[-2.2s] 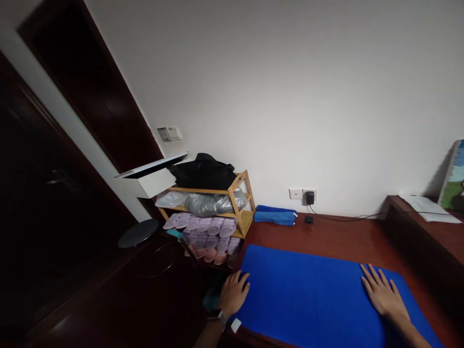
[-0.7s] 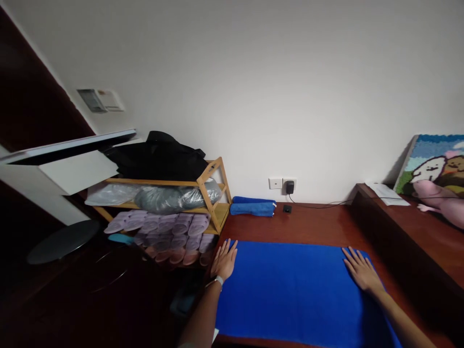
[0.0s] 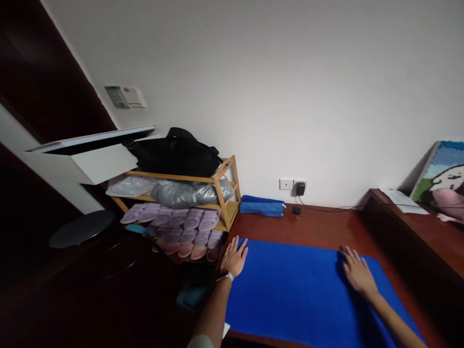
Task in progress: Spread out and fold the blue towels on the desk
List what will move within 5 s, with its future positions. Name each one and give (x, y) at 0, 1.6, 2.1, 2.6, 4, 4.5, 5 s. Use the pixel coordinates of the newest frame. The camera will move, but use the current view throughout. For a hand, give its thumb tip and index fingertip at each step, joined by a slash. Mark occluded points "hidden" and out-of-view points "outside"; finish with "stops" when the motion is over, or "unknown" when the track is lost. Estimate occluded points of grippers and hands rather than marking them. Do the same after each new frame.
blue towel with white tag: (304, 288) (304, 288) (304, 288) (307, 289) (265, 285) (269, 293) (265, 288)
left hand: (246, 248)/(246, 238) (331, 285)/(333, 283) outside (419, 347)/(404, 333) (206, 328)/(212, 316) (204, 326)/(212, 316) (183, 302)/(192, 288)
right hand: (340, 262)/(338, 251) (376, 263)/(370, 253) (378, 265)/(369, 255) (374, 253)/(368, 254) (237, 245)/(236, 243) (244, 246)/(249, 243) (348, 256)/(337, 243)

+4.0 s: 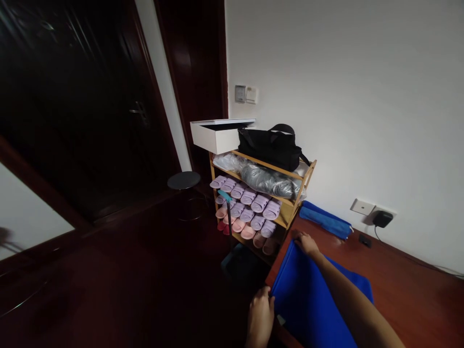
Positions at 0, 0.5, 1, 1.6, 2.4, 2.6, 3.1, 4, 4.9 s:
blue towel with white tag: (319, 295) (339, 314) outside hidden hidden hidden hidden (369, 302) (379, 320)
left hand: (270, 298)/(273, 292) (270, 295)/(277, 292) (335, 269)/(331, 261) outside/(463, 306) outside outside outside/(449, 317) (322, 256)/(330, 261) (307, 297)/(306, 294)
right hand: (296, 241)/(294, 239) (327, 247)/(326, 246) outside unknown

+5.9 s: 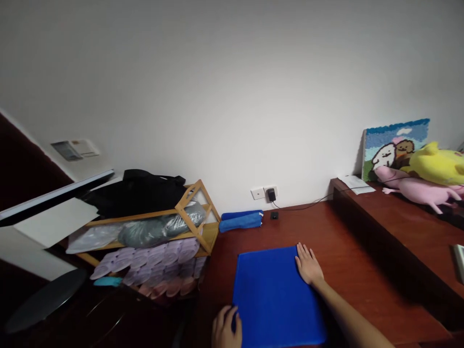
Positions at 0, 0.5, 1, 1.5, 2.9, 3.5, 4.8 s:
left hand: (241, 303)/(245, 295) (288, 263)/(286, 251) (252, 262)/(249, 251) (252, 261)/(248, 251) (255, 261)/(250, 249) (296, 259)/(292, 247) (252, 267)/(249, 254)

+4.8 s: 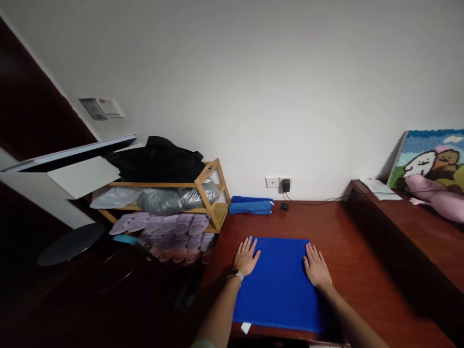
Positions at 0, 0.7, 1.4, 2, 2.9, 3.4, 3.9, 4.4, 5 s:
left hand: (258, 250)/(256, 238) (293, 261)/(290, 246) (256, 256)/(251, 243) (258, 253)/(254, 241) (259, 245)/(256, 235) (257, 245)/(254, 235) (307, 256)/(305, 243) (267, 248)/(265, 237) (276, 249)/(272, 236)

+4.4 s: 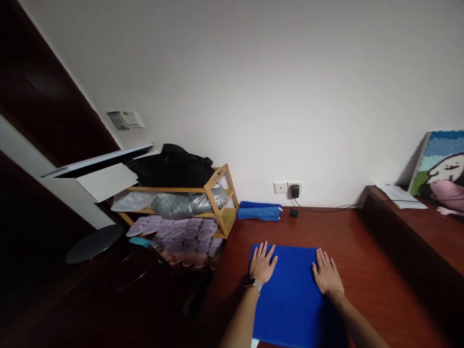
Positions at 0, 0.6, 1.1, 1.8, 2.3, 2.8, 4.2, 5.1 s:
left hand: (276, 256)/(274, 244) (286, 257)/(282, 242) (307, 289)/(303, 270) (262, 290)/(254, 272) (328, 320)/(323, 295) (256, 321)/(252, 296) (264, 280)/(258, 264) (260, 273)/(257, 259)
right hand: (313, 263)/(318, 250) (317, 272)/(320, 257) (319, 291)/(321, 273) (325, 318)/(328, 295) (327, 323)/(325, 298) (326, 317)/(328, 294) (321, 290)/(323, 273) unknown

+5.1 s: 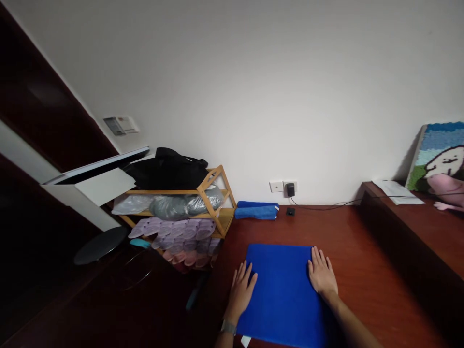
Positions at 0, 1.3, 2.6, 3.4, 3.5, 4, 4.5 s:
left hand: (255, 272)/(252, 258) (259, 256)/(257, 244) (264, 269)/(258, 254) (268, 265)/(260, 251) (278, 266)/(272, 250) (273, 274)/(268, 258) (260, 272)/(254, 257)

